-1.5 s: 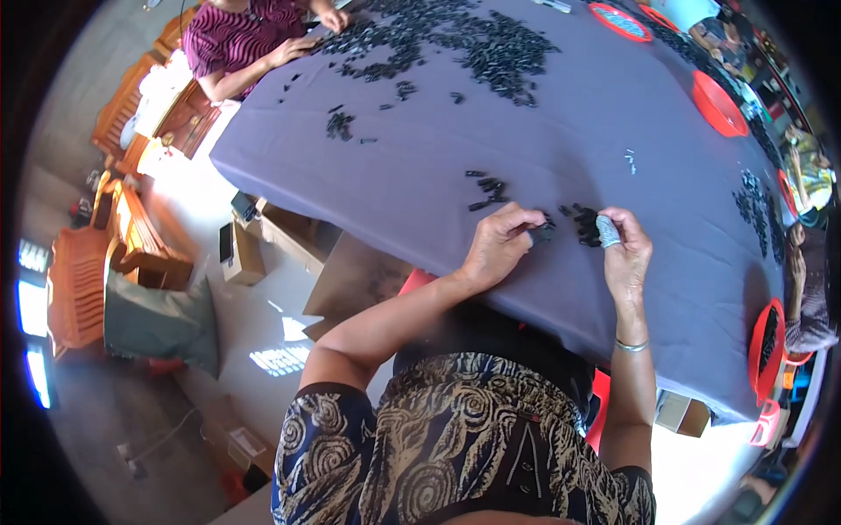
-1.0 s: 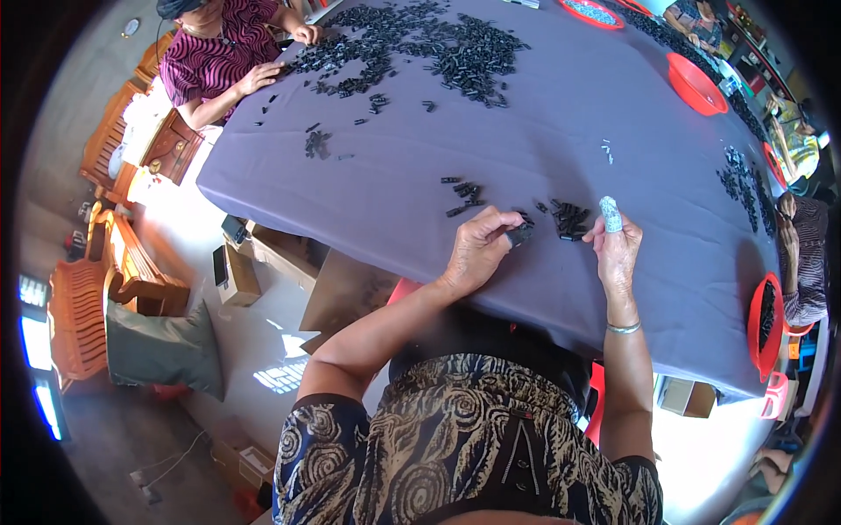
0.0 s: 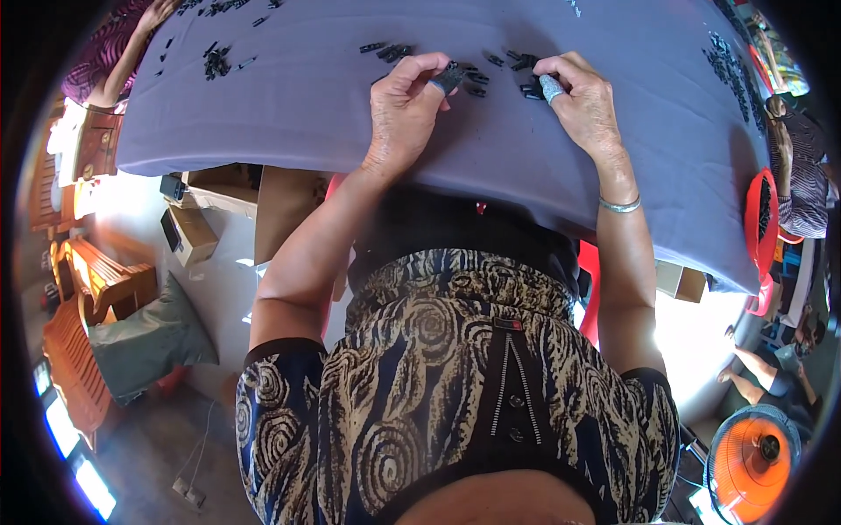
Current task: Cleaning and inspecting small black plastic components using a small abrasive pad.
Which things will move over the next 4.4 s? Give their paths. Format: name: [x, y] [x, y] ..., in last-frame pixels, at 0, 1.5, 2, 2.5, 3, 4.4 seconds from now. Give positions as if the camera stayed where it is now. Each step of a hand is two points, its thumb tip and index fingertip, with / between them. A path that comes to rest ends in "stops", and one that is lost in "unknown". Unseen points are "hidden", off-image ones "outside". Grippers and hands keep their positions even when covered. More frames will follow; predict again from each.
small black plastic clip piece: [452, 67] [473, 75] [475, 75] [425, 47] [442, 58] [477, 77]
left hand: [445, 77]/[450, 60] [457, 94]/[474, 75] [454, 96]/[471, 74] [422, 58]/[425, 42] [432, 70]/[440, 51] [459, 95]/[473, 72]
right hand: [551, 83]/[540, 71] [545, 96]/[535, 83] [540, 85]/[536, 72] [575, 69]/[570, 56] [557, 72]/[544, 56] [491, 78]/[489, 71]

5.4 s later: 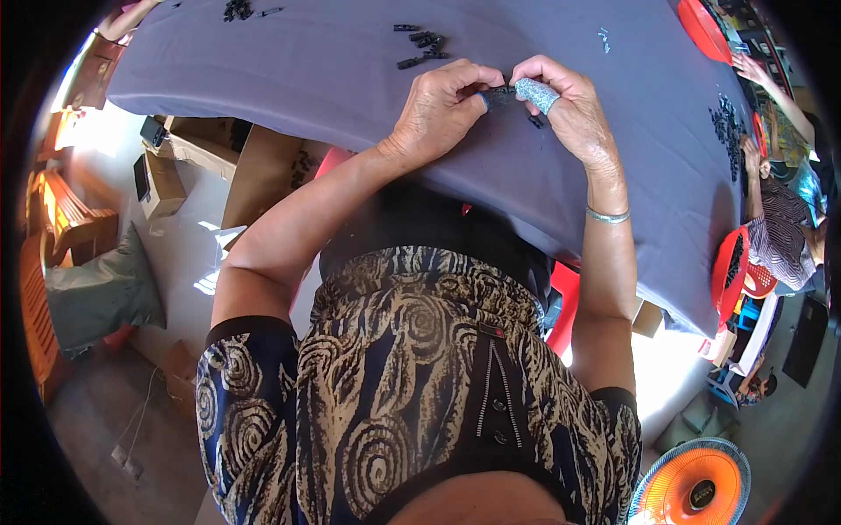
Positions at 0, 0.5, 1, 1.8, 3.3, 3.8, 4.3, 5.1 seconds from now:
small black plastic clip piece: [499, 89] [500, 92] [489, 86] [488, 96] [433, 55] hidden hidden hidden
small black plastic clip piece: hidden hidden hidden hidden hidden [554, 104] [548, 104] [506, 91]
left hand: [474, 99]/[496, 82] [474, 102]/[498, 84] [469, 96]/[489, 82] [496, 112]/[506, 91] [420, 59]/[439, 42] [426, 60]/[444, 42] [482, 116]/[525, 87] [498, 99]/[503, 88]
right hand: [522, 85]/[515, 83] [517, 85]/[516, 85] [501, 78]/[499, 68] [497, 91]/[492, 119] [596, 107]/[594, 103] [563, 116]/[563, 105] [551, 109]/[555, 97] [557, 96]/[554, 90]

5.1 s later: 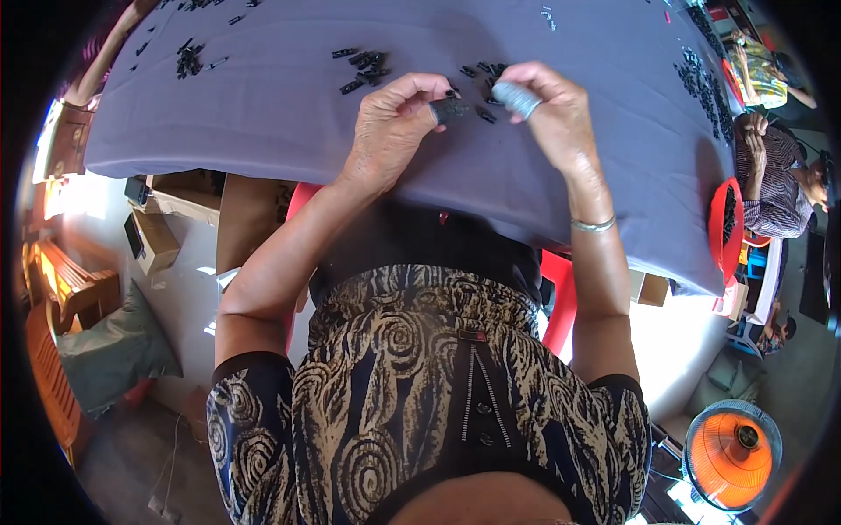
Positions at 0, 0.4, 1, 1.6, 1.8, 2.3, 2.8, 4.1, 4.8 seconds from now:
small black plastic clip piece: [452, 94] [442, 85] [447, 90] [453, 91] [453, 92] [440, 84] [389, 50] [443, 82] [443, 85]
small metal spring: hidden hidden [550, 23] [458, 84] hidden hidden hidden hidden hidden
small black plastic clip piece: hidden hidden hidden hidden hidden hidden hidden [462, 69] [450, 80]
left hand: [445, 104]/[448, 92] [440, 96]/[446, 85] [438, 103]/[452, 86] [433, 107]/[453, 84] [438, 106]/[452, 86] [427, 98]/[443, 74] [380, 62]/[386, 45] [433, 93]/[440, 78] [430, 98]/[441, 78]
right hand: [506, 87]/[502, 82] [571, 33]/[567, 25] [558, 37]/[555, 32] [466, 78]/[462, 72] [462, 82]/[459, 74] [471, 88]/[454, 74] [562, 63]/[556, 47] [468, 62]/[455, 58] [461, 78]/[453, 70]

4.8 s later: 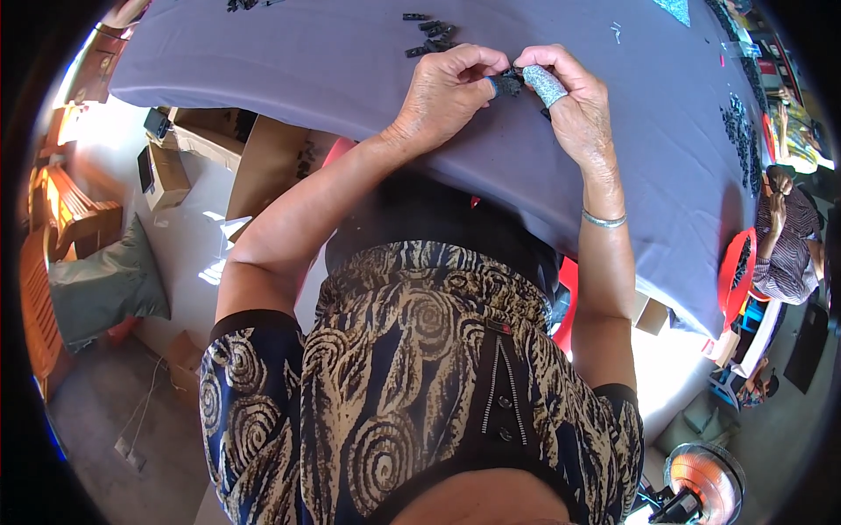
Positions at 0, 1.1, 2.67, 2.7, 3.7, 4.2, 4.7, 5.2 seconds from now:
small black plastic clip piece: [509, 72] [500, 71] [500, 76] [505, 73] hidden hidden hidden [459, 52]
left hand: [492, 82]/[508, 65] [481, 76]/[493, 61] [484, 78]/[503, 65] [484, 79]/[502, 66] [541, 153]/[558, 99] [530, 147]/[541, 138] [493, 127]/[544, 93] [446, 55]/[468, 40]
right hand: [529, 70]/[523, 60] [524, 67]/[511, 53] [524, 72]/[521, 51] [526, 72]/[524, 50] [524, 101]/[512, 129] [528, 133]/[479, 143] [531, 106]/[514, 146] [617, 98]/[612, 94]

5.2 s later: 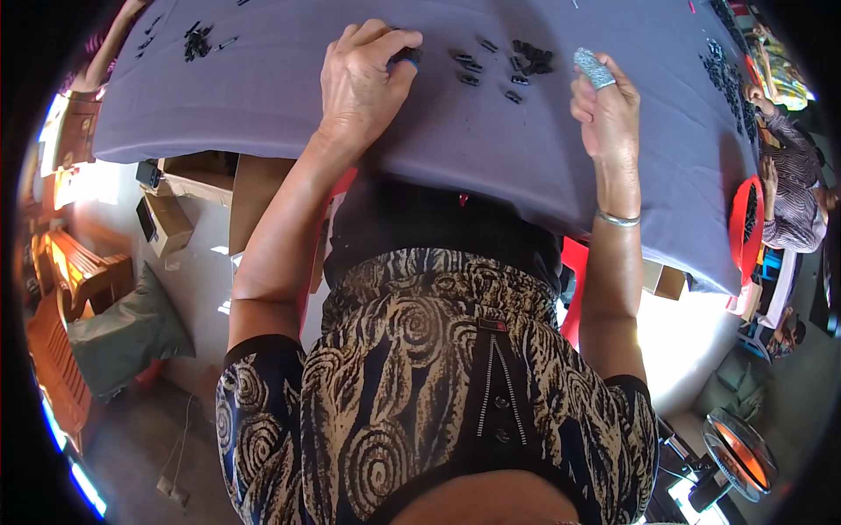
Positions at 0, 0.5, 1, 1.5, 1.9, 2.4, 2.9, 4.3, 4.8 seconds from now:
small black plastic clip piece: hidden [526, 74] [517, 74] [468, 67] [467, 68] [471, 72] [475, 66] [431, 44] [428, 38]
small metal spring: hidden hidden hidden hidden [576, 0] [550, 14] [481, 61] hidden hidden
left hand: [398, 59]/[415, 40] [394, 62]/[406, 42] [470, 97]/[487, 78] [458, 74]/[467, 64] [461, 78]/[468, 64] [458, 86]/[470, 67] [462, 79]/[474, 61] [422, 57]/[427, 37] [420, 53]/[427, 31]
right hand: [583, 64]/[577, 62] [537, 81]/[534, 67] [523, 86]/[527, 76] [513, 77]/[510, 62] [585, 11]/[589, 8] [552, 21]/[549, 18] [496, 62]/[488, 55] [559, 86]/[552, 80] [545, 94]/[524, 81]

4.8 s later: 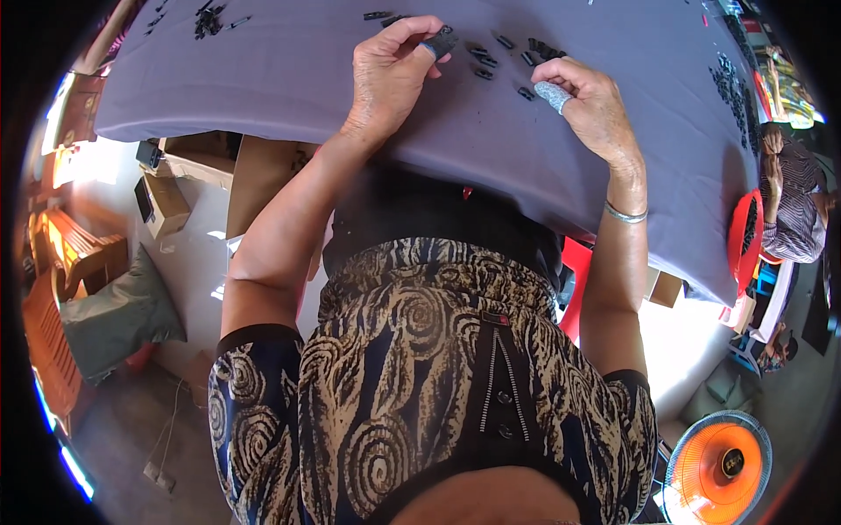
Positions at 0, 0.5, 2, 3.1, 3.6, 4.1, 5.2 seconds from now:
small black plastic clip piece: [445, 30] [434, 26] [470, 59] [485, 64] [484, 70] [487, 56] [488, 137]
small black plastic clip piece: hidden hidden [533, 51] [497, 57] [494, 64] hidden hidden
left hand: [436, 44]/[445, 23] [426, 39]/[434, 20] [456, 71]/[470, 55] [468, 79]/[487, 55] [465, 82]/[485, 63] [473, 71]/[485, 53] [537, 181]/[546, 134]
right hand: [557, 94]/[537, 79] [585, 64]/[577, 46] [547, 54]/[545, 46] [502, 54]/[502, 49] [500, 64]/[499, 57] [515, 47]/[502, 50] [499, 122]/[489, 137]

